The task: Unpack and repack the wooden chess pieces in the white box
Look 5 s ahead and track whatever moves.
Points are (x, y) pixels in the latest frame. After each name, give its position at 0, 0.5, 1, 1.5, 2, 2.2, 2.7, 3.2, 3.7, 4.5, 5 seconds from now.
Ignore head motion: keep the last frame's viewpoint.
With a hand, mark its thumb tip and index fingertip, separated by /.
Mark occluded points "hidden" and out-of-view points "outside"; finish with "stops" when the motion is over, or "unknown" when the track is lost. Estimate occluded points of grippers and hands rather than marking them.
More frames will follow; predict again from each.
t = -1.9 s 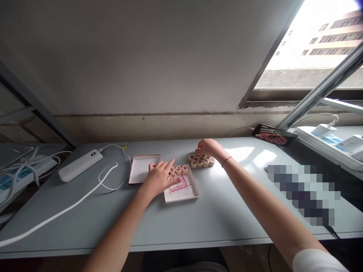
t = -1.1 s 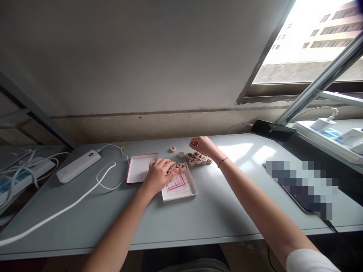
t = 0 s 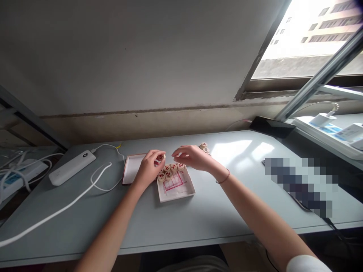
round wooden piece, red character: (179, 156) (177, 175) hidden hidden hidden hidden hidden hidden hidden hidden hidden
round wooden piece, red character: (204, 146) (204, 146) (204, 146) (206, 143) (191, 149) (191, 151) (191, 159) (184, 174) (183, 171) stops
round wooden piece, black character: hidden hidden hidden hidden hidden hidden hidden hidden (187, 155) (183, 154) (160, 179)
left hand: (164, 158)/(167, 154) (164, 165)/(167, 157) (177, 177)/(178, 175) (180, 178)/(181, 178) (183, 175)/(185, 162) (184, 171)/(186, 159) (186, 177)/(184, 178) (170, 179)/(169, 163) (166, 176)/(168, 165) (168, 168)/(169, 157) (161, 180)/(163, 178)
right hand: (176, 158)/(171, 159) (179, 175)/(177, 178) (190, 156)/(192, 164) (206, 142)/(206, 141) (190, 150)/(189, 146) (182, 169)/(180, 164) (194, 159)/(192, 156) (185, 176)/(184, 177) (183, 174)/(183, 172) (180, 155)/(179, 156) (177, 163)/(177, 160)

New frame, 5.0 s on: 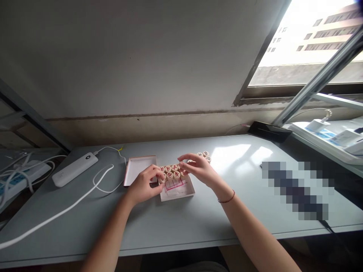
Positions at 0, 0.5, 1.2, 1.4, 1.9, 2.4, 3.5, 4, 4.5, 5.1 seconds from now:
round wooden piece, black character: (183, 164) (172, 176) (163, 184) (163, 183) (163, 183) (163, 183) (163, 183) hidden hidden hidden
round wooden piece, black character: hidden hidden hidden hidden (193, 155) (178, 164) (175, 183) (171, 183) stops
round wooden piece, black character: hidden hidden hidden hidden hidden hidden hidden hidden (199, 154) (179, 168)
left hand: (163, 182)/(165, 180) (163, 183)/(165, 183) (161, 163)/(163, 164) (162, 164)/(164, 165) (164, 166)/(166, 168) (174, 170)/(175, 157) (163, 175)/(168, 175) (163, 172)/(173, 166) (170, 173)/(175, 169) (177, 173)/(180, 164)
right hand: (178, 165)/(178, 163) (178, 183)/(169, 178) (165, 186)/(164, 186) (182, 160)/(182, 159) (192, 157)/(192, 157) (177, 162)/(176, 161) (176, 186)/(174, 185) (180, 170)/(180, 169) (197, 156)/(197, 153) (177, 169)/(175, 169)

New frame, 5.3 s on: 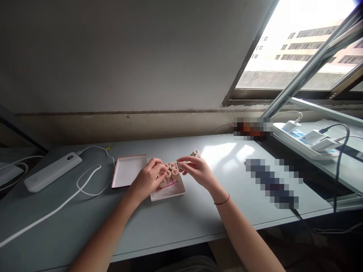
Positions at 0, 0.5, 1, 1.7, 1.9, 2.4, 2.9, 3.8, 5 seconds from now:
white box base: (168, 184) (168, 184) (168, 184) (168, 184) (168, 184) (168, 184) (168, 184) (166, 177) (166, 173)
round wooden piece, black character: (180, 164) (179, 168) (172, 180) (166, 183) (168, 176) stops
round wooden piece, black character: hidden hidden (195, 154) (195, 154) (194, 152) (192, 149) (186, 161) (177, 174) (176, 171)
left hand: (165, 172)/(167, 172) (169, 185)/(167, 184) (169, 185)/(168, 181) (167, 189)/(168, 166) (173, 189)/(173, 165) (177, 184)/(178, 165) (175, 181)/(177, 180) (163, 191)/(162, 193) (159, 184)/(157, 186)
right hand: (178, 164)/(177, 164) (180, 170)/(178, 165) (173, 184)/(173, 182) (172, 178)/(172, 176) (190, 150)/(191, 149) (189, 153)/(187, 151) (184, 161)/(184, 159) (179, 172)/(177, 171) (172, 163)/(172, 161)

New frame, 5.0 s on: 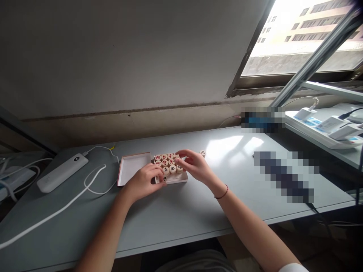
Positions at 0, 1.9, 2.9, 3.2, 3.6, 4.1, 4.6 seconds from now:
round wooden piece, black character: hidden (190, 158) (190, 158) (190, 158) (189, 159) (184, 160) (169, 177)
left hand: (164, 182)/(161, 183) (160, 185)/(159, 187) (165, 185)/(164, 183) (163, 185)/(162, 179) (166, 186)/(170, 177) (167, 185)/(166, 179) (166, 182)/(166, 178)
right hand: (175, 160)/(175, 158) (244, 236)/(245, 245) (173, 178)/(173, 180) (169, 175)/(170, 177) (183, 162)/(180, 160) (183, 161)/(180, 160) (168, 179)/(172, 177)

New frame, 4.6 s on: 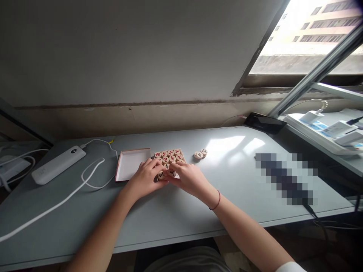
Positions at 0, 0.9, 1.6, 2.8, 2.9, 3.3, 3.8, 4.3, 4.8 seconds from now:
round wooden piece, black character: (199, 155) (197, 157) (182, 168) (177, 170) stops
round wooden piece, black character: (204, 151) (204, 151) (204, 151) (204, 151) (205, 155) (193, 155) (198, 149) (193, 160) (187, 168)
left hand: (165, 179)/(165, 175) (166, 178)/(160, 177) (169, 178)/(171, 172) (173, 176)/(173, 175) (174, 177)/(174, 173) (183, 164)/(187, 154) (183, 170)/(185, 169) (188, 171)/(187, 171) (181, 174)/(177, 169)
right hand: (168, 176)/(172, 175) (196, 160)/(190, 152) (180, 174)/(179, 170) (198, 156)/(197, 148) (203, 158)/(200, 150) (191, 158)/(189, 154) (195, 152)/(195, 148) (194, 164)/(190, 161) (190, 172)/(187, 170)

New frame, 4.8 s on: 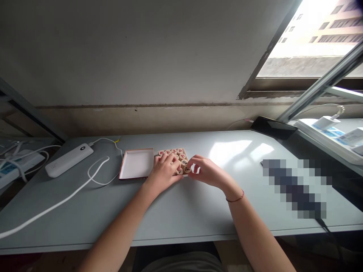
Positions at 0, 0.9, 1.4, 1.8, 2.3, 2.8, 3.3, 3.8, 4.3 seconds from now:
printed chess box lid: (137, 164) (149, 136) (173, 156) (174, 162) (173, 158) stops
left hand: (182, 175)/(178, 170) (134, 141)/(138, 145) (155, 151)/(160, 154) (160, 164)/(159, 162) (159, 159)/(158, 156) (151, 147)/(152, 152) (151, 150)/(151, 154) stops
right hand: (191, 174)/(188, 172) (184, 159)/(187, 144) (187, 154)/(183, 152) (187, 166)/(185, 158) (185, 157)/(186, 154) (190, 147)/(190, 152) (190, 149)/(192, 155) stops

